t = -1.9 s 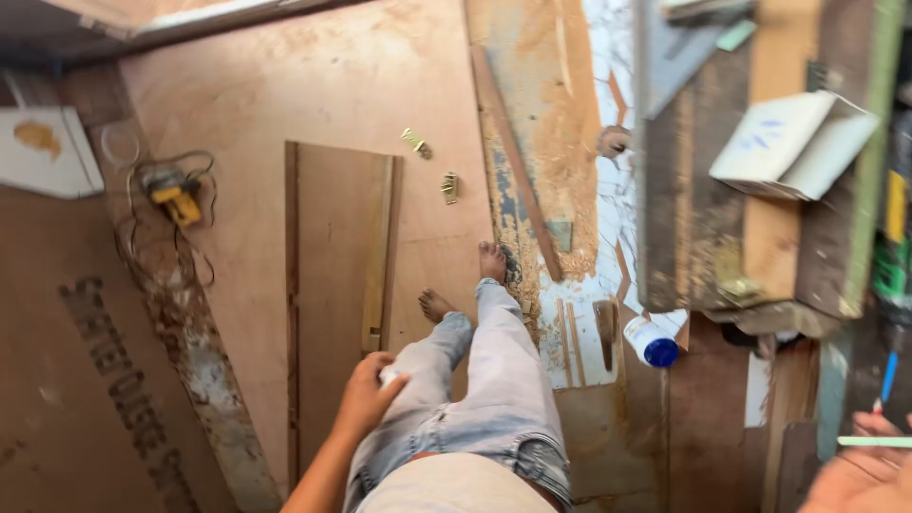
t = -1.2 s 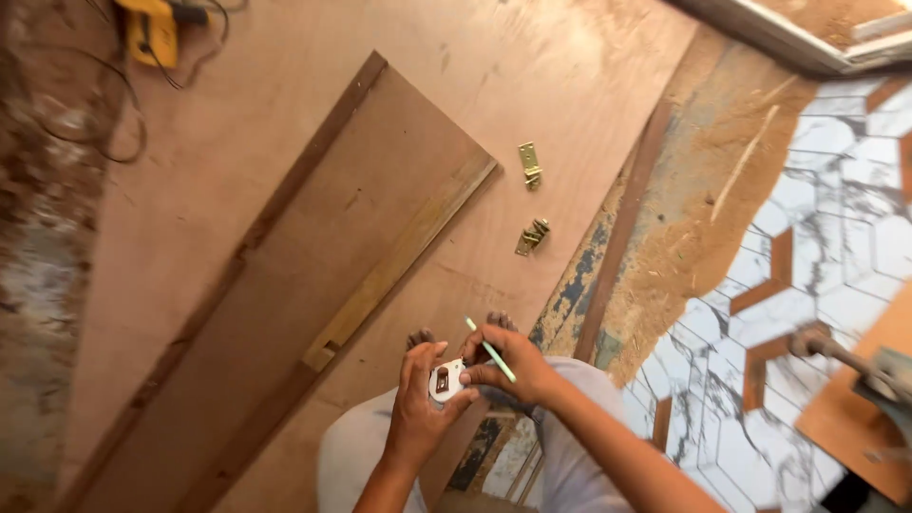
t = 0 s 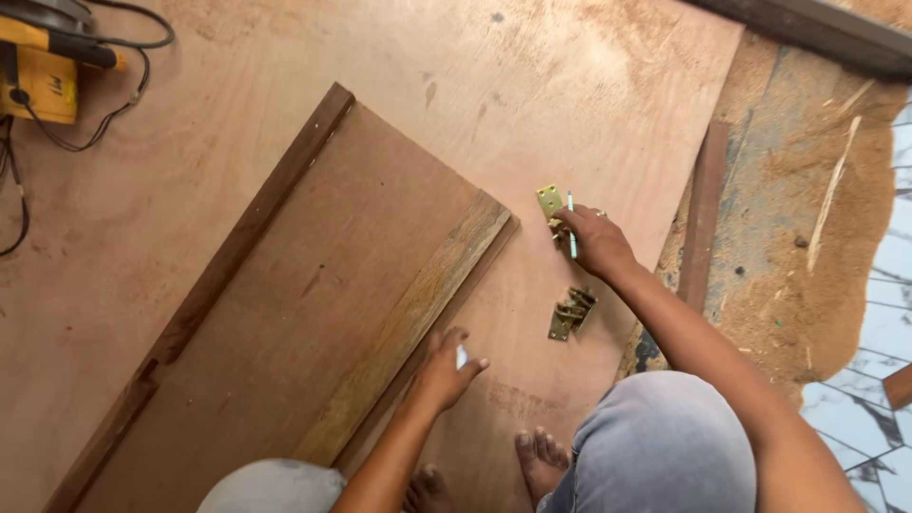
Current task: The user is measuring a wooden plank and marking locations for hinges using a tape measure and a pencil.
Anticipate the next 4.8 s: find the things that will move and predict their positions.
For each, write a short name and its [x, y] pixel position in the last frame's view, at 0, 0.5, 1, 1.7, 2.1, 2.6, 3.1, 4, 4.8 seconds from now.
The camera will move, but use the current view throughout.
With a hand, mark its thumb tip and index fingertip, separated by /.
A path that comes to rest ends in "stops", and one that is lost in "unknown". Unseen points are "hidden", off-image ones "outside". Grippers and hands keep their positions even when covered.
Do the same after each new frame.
white tape measure: [460, 358] [485, 312] [483, 312] [479, 311] [491, 302] [479, 298] hidden hidden hidden
mint green pencil: [571, 225] [611, 229] [604, 235] [658, 197] [592, 244] [596, 185] [644, 132] [590, 164] [591, 166]
brass L-shaped hinge bracket: [550, 205] [586, 207] [575, 209] [635, 191] [632, 184] stops
left hand: [485, 362]/[465, 333] [473, 316]/[479, 298] [540, 327]/[545, 312] [487, 316]/[479, 303] [513, 314]/[487, 271] [491, 296]/[487, 286] [482, 290]/[474, 283] stops
right hand: [562, 235]/[557, 217] [596, 225]/[593, 223] [579, 232]/[572, 215] [618, 203]/[623, 196] [562, 244]/[545, 247] [571, 207]/[575, 198] [622, 131]/[610, 127] [569, 184]/[570, 178] [567, 185]/[568, 180]

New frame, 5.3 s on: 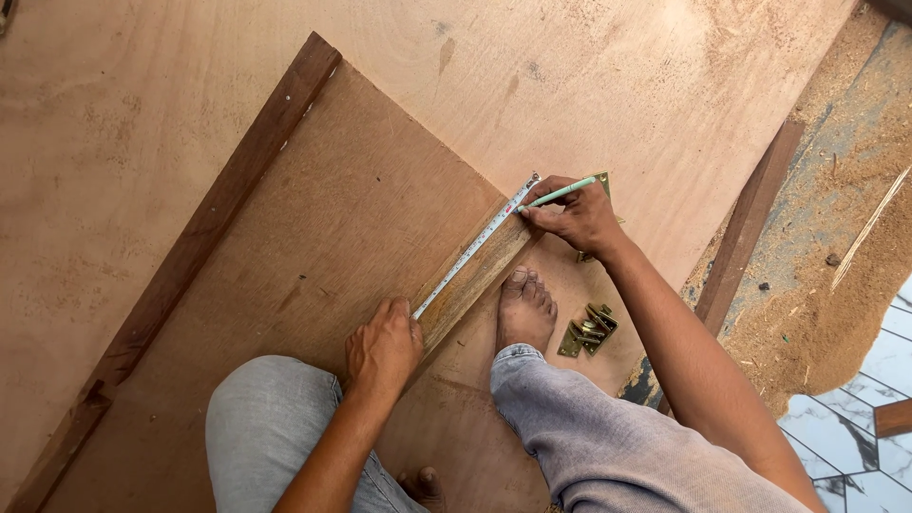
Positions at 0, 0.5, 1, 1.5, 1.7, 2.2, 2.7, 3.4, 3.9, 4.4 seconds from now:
white tape measure: hidden hidden hidden [538, 328] [602, 344] [473, 357] [342, 231] [250, 183] [287, 175] hidden
mint green pencil: [559, 194] [568, 206] [587, 213] [634, 325] [635, 336] [524, 338] [444, 138] outside outside hidden
left hand: [412, 325]/[401, 313] [412, 323]/[404, 316] [408, 312]/[398, 312] [580, 348]/[537, 291] [622, 412]/[588, 335] [484, 382]/[474, 327] [349, 231]/[342, 208] [264, 151]/[242, 146] [189, 137]/[133, 119] [152, 148]/[181, 172]
right hand: [527, 212]/[527, 203] [538, 224]/[538, 217] [559, 233]/[558, 222] [622, 319]/[597, 291] [622, 323]/[602, 295] [494, 342]/[483, 311] [425, 165]/[420, 147] outside outside [73, 13]/outside

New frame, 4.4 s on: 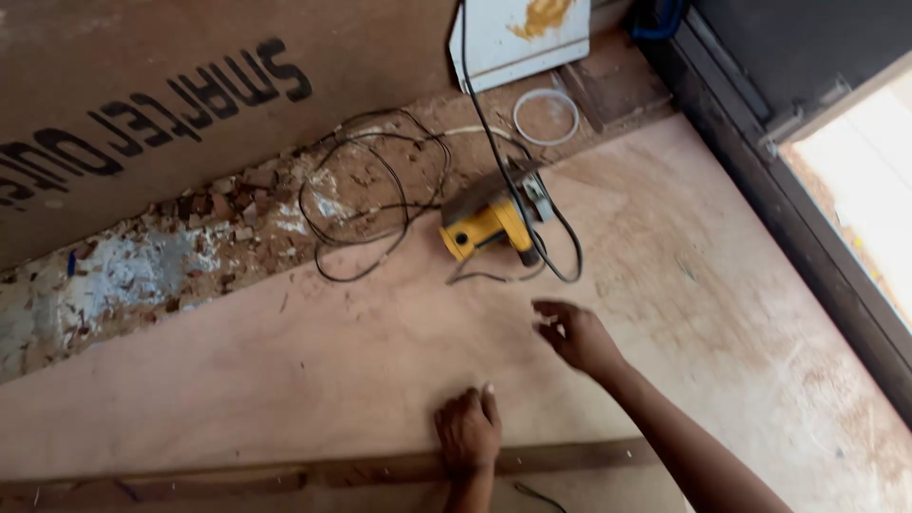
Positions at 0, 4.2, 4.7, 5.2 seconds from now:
right hand: [541, 326]/[541, 307] outside unknown

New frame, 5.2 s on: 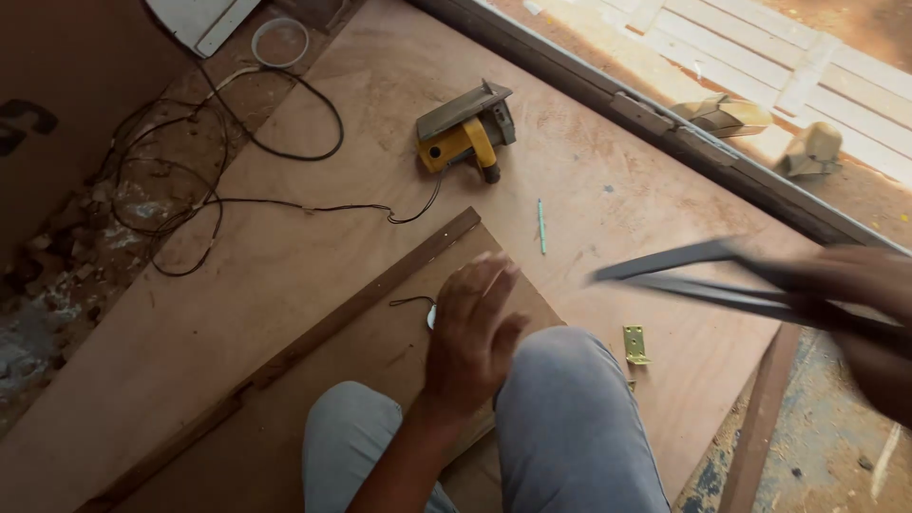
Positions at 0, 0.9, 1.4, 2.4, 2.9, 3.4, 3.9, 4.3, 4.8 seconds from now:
yellow circular saw: [465, 134] [465, 176] [591, 179] [512, 197] [504, 201] [505, 199] [506, 196] [505, 192] [497, 191]
gray triangular speed square: [705, 274] [412, 384] [492, 397] [445, 253] [440, 245] stops
left hand: [512, 315]/[504, 277] [383, 363]/[384, 361] [464, 369]/[470, 366] [408, 244]/[404, 234] [403, 236]/[398, 228] stops
right hand: [697, 289]/[677, 262] [499, 189]/[490, 189] [575, 210]/[593, 198] [532, 221]/[536, 216] [532, 232]/[534, 223] [529, 230]/[530, 221] [527, 229]/[529, 219] [525, 224]/[527, 213] [519, 213]/[522, 209]

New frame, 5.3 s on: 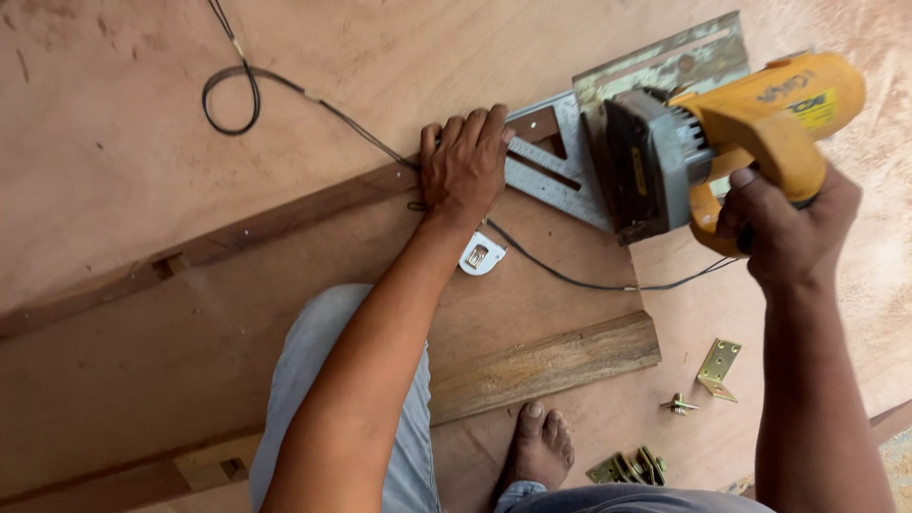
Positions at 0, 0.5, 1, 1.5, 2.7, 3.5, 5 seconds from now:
mint green pencil: [715, 155] [715, 155] [715, 155] [715, 155] [715, 155] [715, 155] [727, 268]
yellow circular saw: [708, 135] [713, 142] [712, 123] [702, 102] [886, 150] outside [906, 219]
gray triangular speed square: [553, 160] [553, 163] [555, 159] [552, 154] [544, 137] outside outside
left hand: [508, 132]/[500, 108] [508, 134]/[498, 109] [507, 131]/[497, 107] [505, 126]/[496, 102] [515, 98]/[504, 77] outside/[446, 2] [462, 76]/[462, 40]
right hand: [743, 176]/[740, 176] [745, 171]/[732, 178] [739, 147]/[731, 148] [733, 116]/[723, 117] outside outside [712, 284]/[715, 261]

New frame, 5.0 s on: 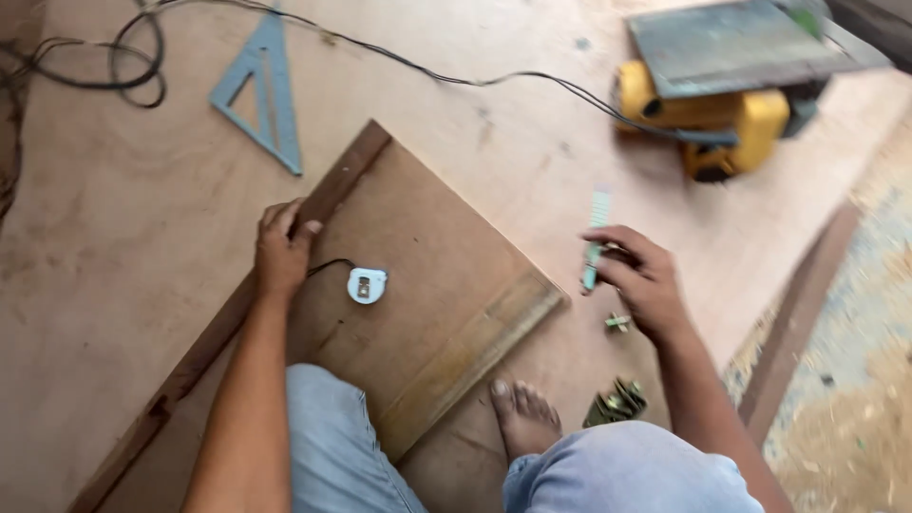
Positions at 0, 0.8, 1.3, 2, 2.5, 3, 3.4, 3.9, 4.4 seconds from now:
white tape measure: [366, 285] [391, 293] [360, 323] [378, 342] stops
mint green pencil: [594, 245] [686, 298] [697, 302] [684, 360] [672, 433] [678, 422] [680, 435] [668, 405] [689, 344]
brass L-shaped hinge bracket: hidden [663, 282] [660, 293] [691, 303] stops
small brass pivot pin plate: [617, 322] [617, 322] [617, 322] [661, 352] [620, 415] [615, 408] [621, 414] [613, 394] [606, 290]
left hand: [317, 229]/[303, 206] [411, 309]/[396, 283] [380, 338]/[358, 304] [407, 348]/[384, 308] [605, 396]/[607, 380] [600, 415]/[608, 380] [610, 428]/[611, 381] [605, 413]/[606, 367] [599, 296]/[607, 291]
right hand: [593, 265]/[584, 244] [644, 296]/[670, 276] [665, 305]/[683, 280] [651, 352]/[666, 339] [626, 424]/[647, 402] [642, 405]/[646, 387] [625, 420]/[638, 402] [621, 400]/[637, 382] [643, 335]/[658, 318]

